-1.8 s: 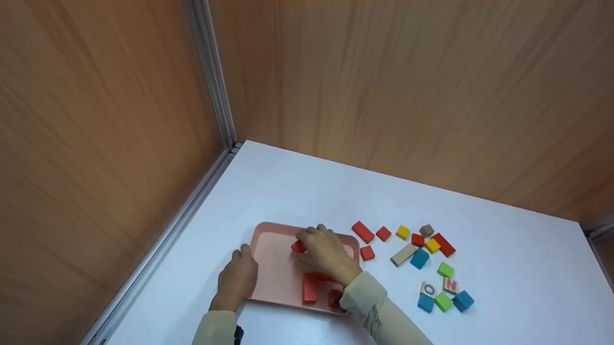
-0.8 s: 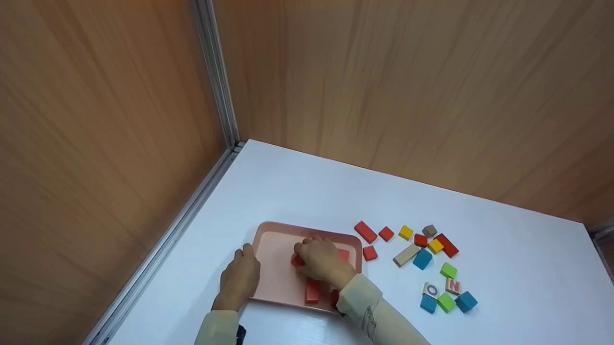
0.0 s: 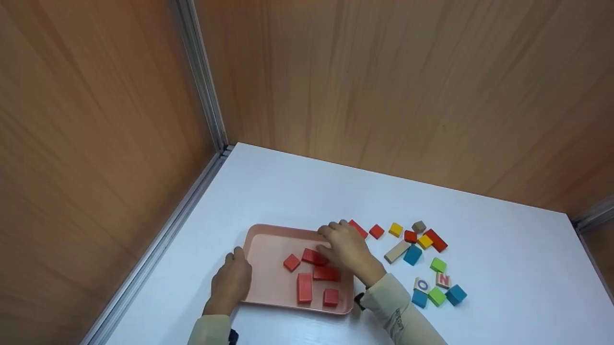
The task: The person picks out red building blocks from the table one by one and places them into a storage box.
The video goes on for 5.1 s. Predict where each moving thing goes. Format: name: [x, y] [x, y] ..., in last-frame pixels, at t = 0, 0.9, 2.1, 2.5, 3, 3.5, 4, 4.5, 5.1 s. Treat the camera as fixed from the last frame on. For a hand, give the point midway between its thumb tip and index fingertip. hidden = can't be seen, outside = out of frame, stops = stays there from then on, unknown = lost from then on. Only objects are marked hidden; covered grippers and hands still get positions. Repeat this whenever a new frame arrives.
small red square block: [361, 251] [360, 251] [342, 232] [322, 233] [297, 240] [294, 246] stops
right hand: [312, 242] [354, 249] [336, 236] [315, 235] [291, 242] [288, 248] [288, 248] [289, 248] [301, 236]

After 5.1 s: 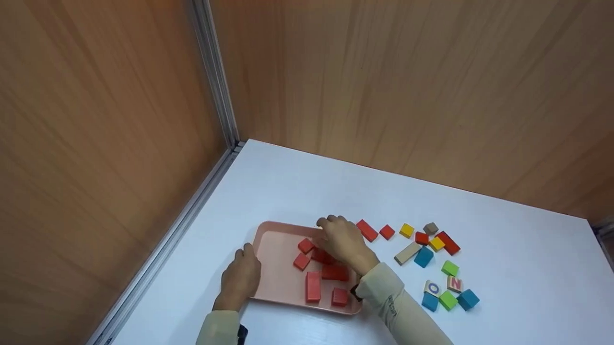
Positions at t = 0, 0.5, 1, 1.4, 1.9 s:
right hand: [311, 234] [344, 224] [361, 227] [364, 234] [367, 235]

